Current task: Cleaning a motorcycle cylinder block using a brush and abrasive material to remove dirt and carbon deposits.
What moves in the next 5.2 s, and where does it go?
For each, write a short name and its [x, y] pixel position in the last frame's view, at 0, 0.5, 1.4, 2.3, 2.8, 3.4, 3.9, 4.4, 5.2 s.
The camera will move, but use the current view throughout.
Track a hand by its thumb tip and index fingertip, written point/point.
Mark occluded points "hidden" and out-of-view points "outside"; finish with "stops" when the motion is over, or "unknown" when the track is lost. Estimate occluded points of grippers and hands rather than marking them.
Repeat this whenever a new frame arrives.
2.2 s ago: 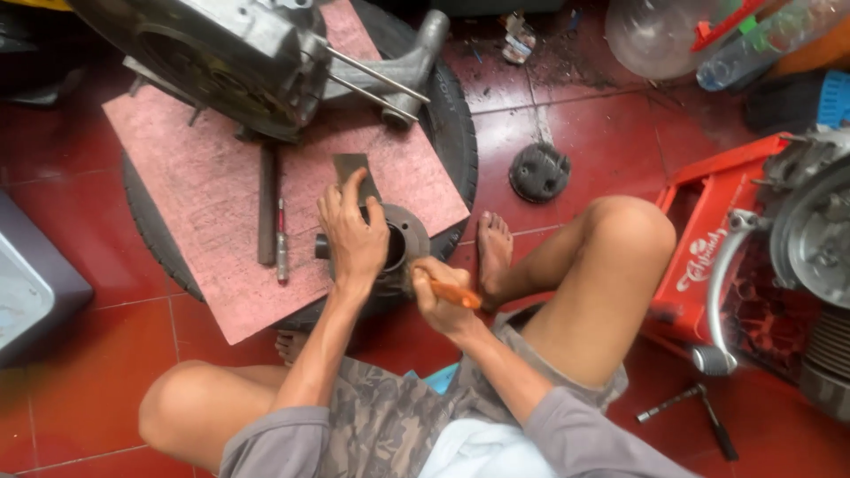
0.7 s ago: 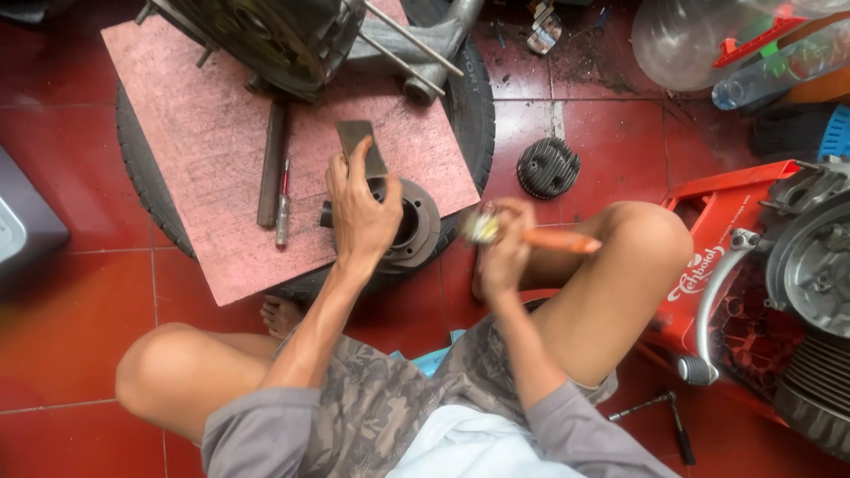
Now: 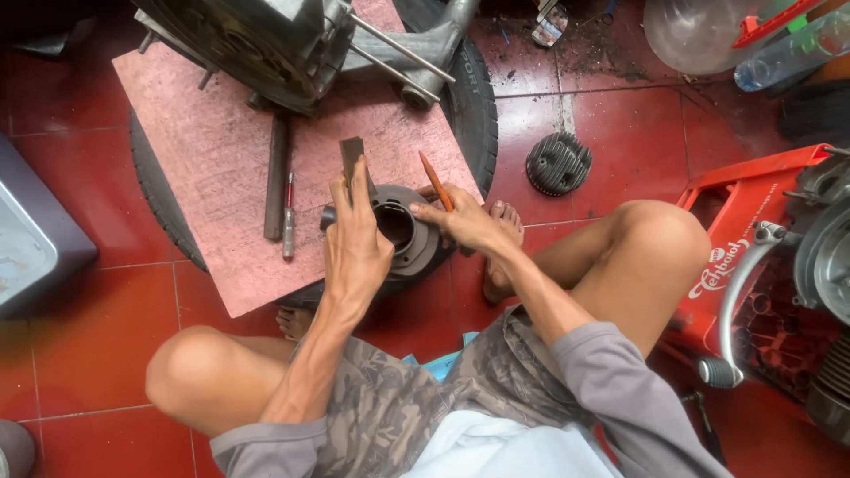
orange-handled paintbrush: [442, 195] [445, 215] [432, 168] stops
dark folded sandpaper: [353, 157] [349, 133] [444, 227] [426, 220] [435, 217] [434, 222] [424, 232] [423, 236] [426, 206]
grey metal cylinder block: [394, 230] [380, 212] [386, 214] [370, 216] [377, 214] stops
left hand: [366, 230]/[364, 155] [362, 194]/[358, 135] [371, 179]/[381, 166] [374, 189]/[379, 176] stops
right hand: [413, 211]/[418, 198] [416, 219]/[439, 202] [426, 228]/[437, 214] [415, 213]/[414, 212] [421, 213]/[422, 206] [417, 219]/[426, 215] [414, 231]/[416, 223] [415, 235]/[417, 227] [418, 206]/[423, 201]

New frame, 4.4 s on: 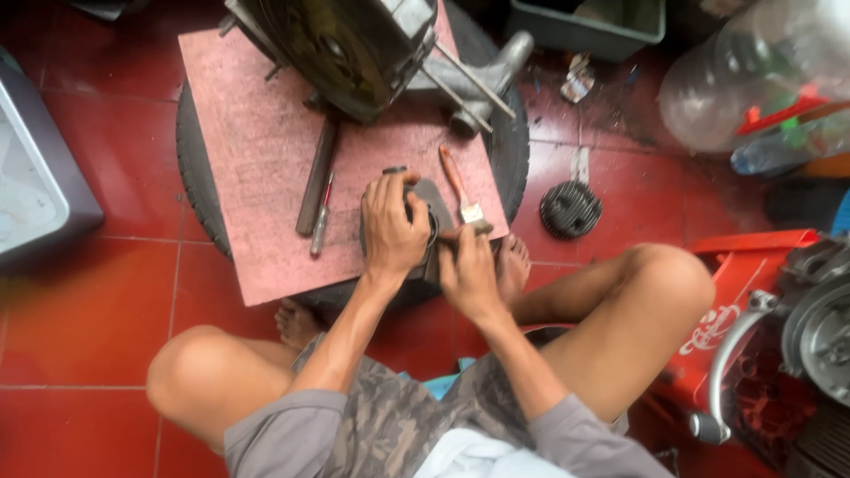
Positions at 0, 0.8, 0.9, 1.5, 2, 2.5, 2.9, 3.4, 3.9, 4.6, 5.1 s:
dark folded sandpaper: [448, 250] [447, 219] [443, 218] [450, 230] [445, 208] [445, 223] [449, 211] [460, 233] [454, 241] [457, 240] [457, 252]
left hand: [415, 196]/[420, 180] [417, 197]/[421, 179] [418, 195]/[422, 177] [416, 196]/[419, 179] [419, 195]/[418, 175] [418, 198]/[412, 170] [418, 200]/[412, 173] [416, 197]/[410, 170] [416, 196]/[408, 164] [414, 201]/[400, 168] [413, 200]/[400, 169]
right hand: [439, 247]/[444, 240] [445, 219]/[452, 215] [444, 217]/[451, 200] [443, 252]/[453, 213] [442, 227]/[452, 208] [447, 234]/[455, 218] [445, 223]/[454, 205] [453, 238]/[455, 226] [446, 245]/[448, 230] [445, 236]/[447, 225] [440, 245]/[444, 231]

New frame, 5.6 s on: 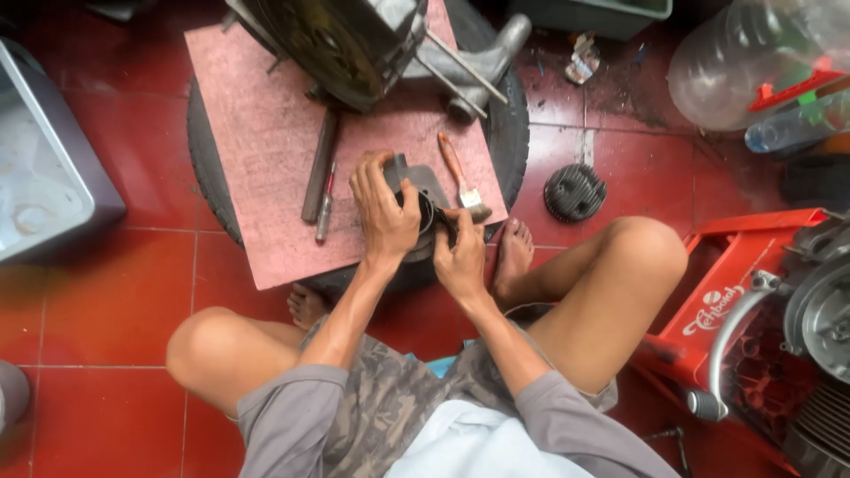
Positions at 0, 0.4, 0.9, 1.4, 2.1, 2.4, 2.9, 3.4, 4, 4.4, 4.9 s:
orange-handled paintbrush: [460, 178] [460, 178] [460, 178] [460, 178] [454, 193] [495, 175] [505, 192] [466, 251] [466, 236] [464, 250] [471, 263]
dark folded sandpaper: [446, 227] [445, 222] [447, 196] [503, 142] [479, 150] stops
right hand: [437, 227]/[441, 220] [435, 227]/[438, 214] [439, 198]/[442, 187] [495, 162]/[507, 153] [448, 206]/[470, 197] [459, 182]/[477, 151] [468, 181]/[475, 183] [451, 238]/[456, 244] [459, 223]/[469, 232] [451, 232]/[456, 249] [457, 235]/[459, 248]

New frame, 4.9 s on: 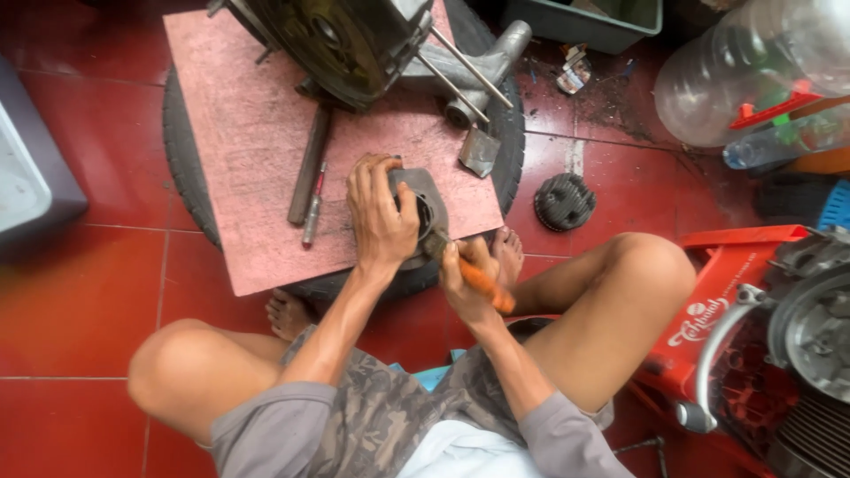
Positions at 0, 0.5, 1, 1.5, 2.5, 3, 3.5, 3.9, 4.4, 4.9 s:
orange-handled paintbrush: [470, 274] [458, 306] [477, 286] [482, 205] [494, 226] [493, 152] [478, 208] [404, 195] [297, 154] [362, 165]
dark folded sandpaper: [478, 151] [478, 151] [478, 151] [478, 151] [478, 151] [478, 147] [465, 221] [473, 247] [443, 233] [443, 217]
left hand: [405, 185]/[402, 165] [407, 188]/[387, 157] [395, 212]/[385, 222] [392, 213]/[384, 221] [377, 216]/[370, 237] [379, 188]/[368, 197] [500, 226]/[488, 162] [365, 152]/[392, 167] [323, 130]/[337, 145] [376, 146]/[374, 148]
right hand: [454, 242]/[455, 256] [425, 283]/[416, 320] [462, 255]/[445, 278] [441, 181]/[447, 194] [469, 214]/[465, 208] [459, 157]/[498, 135] [460, 226]/[479, 201] [458, 239]/[474, 225] [427, 223]/[442, 204] [428, 208]/[429, 198]

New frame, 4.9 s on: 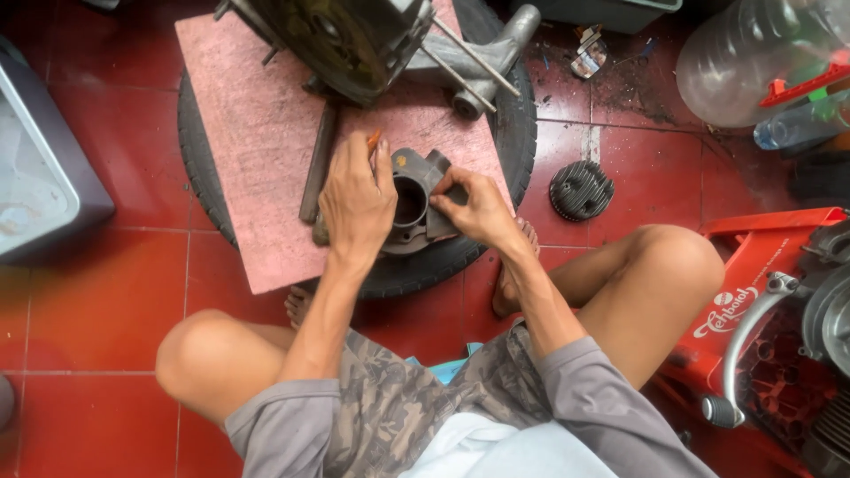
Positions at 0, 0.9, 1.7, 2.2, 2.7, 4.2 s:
dark folded sandpaper: [446, 212] [438, 230] [439, 219] [468, 189] [436, 239] [403, 249]
grey metal cylinder block: [408, 202] [414, 199] [416, 196] [416, 201] [420, 202] [420, 189]
left hand: [378, 143]/[377, 146] [388, 147]/[375, 144] stops
right hand: [433, 204]/[433, 194] [433, 217]/[435, 212] [447, 202]/[448, 204] [480, 172]/[475, 172] [436, 274]/[431, 215] [424, 246]/[405, 232]

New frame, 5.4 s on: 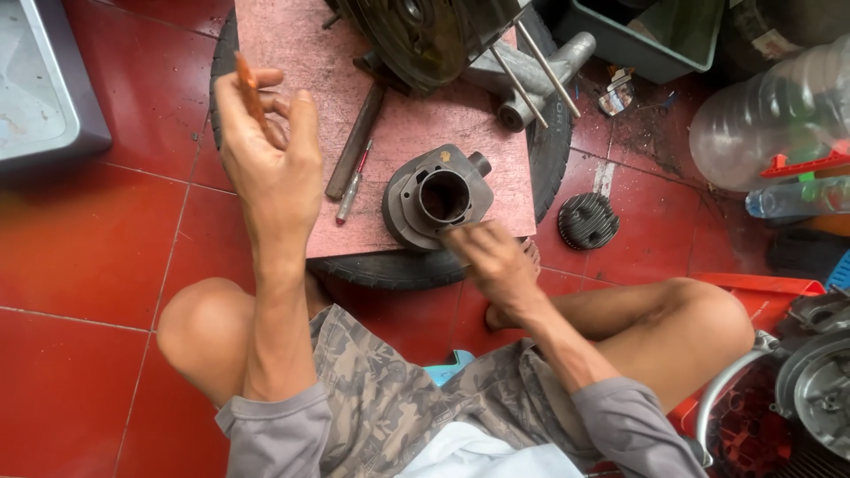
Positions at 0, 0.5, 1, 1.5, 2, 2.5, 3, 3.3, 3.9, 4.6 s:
orange-handled paintbrush: [258, 106] [284, 120] [307, 114] [341, 119] [383, 202] [387, 207] [400, 172] [402, 166] [342, 175] [347, 191]
dark folded sandpaper: [454, 244] [477, 238] [449, 256] [444, 257] [474, 241] [501, 229] [453, 256] [492, 223] [464, 243] [462, 235]
left hand: [300, 101]/[279, 76] [325, 112]/[304, 88] [351, 115]/[331, 89] [382, 130]/[366, 110] [438, 187]/[412, 172] [420, 190]/[424, 184] [426, 175]/[442, 175] [436, 179]/[442, 180] [392, 160]/[395, 137] [406, 177]/[402, 164]
right hand: [455, 244]/[445, 228] [481, 230]/[471, 217] [439, 250]/[445, 238] [456, 257]/[436, 239] [484, 243]/[463, 227] [491, 218]/[487, 212] [462, 257]/[445, 246] [508, 222]/[486, 213] [472, 237]/[457, 233] [474, 231]/[456, 222]

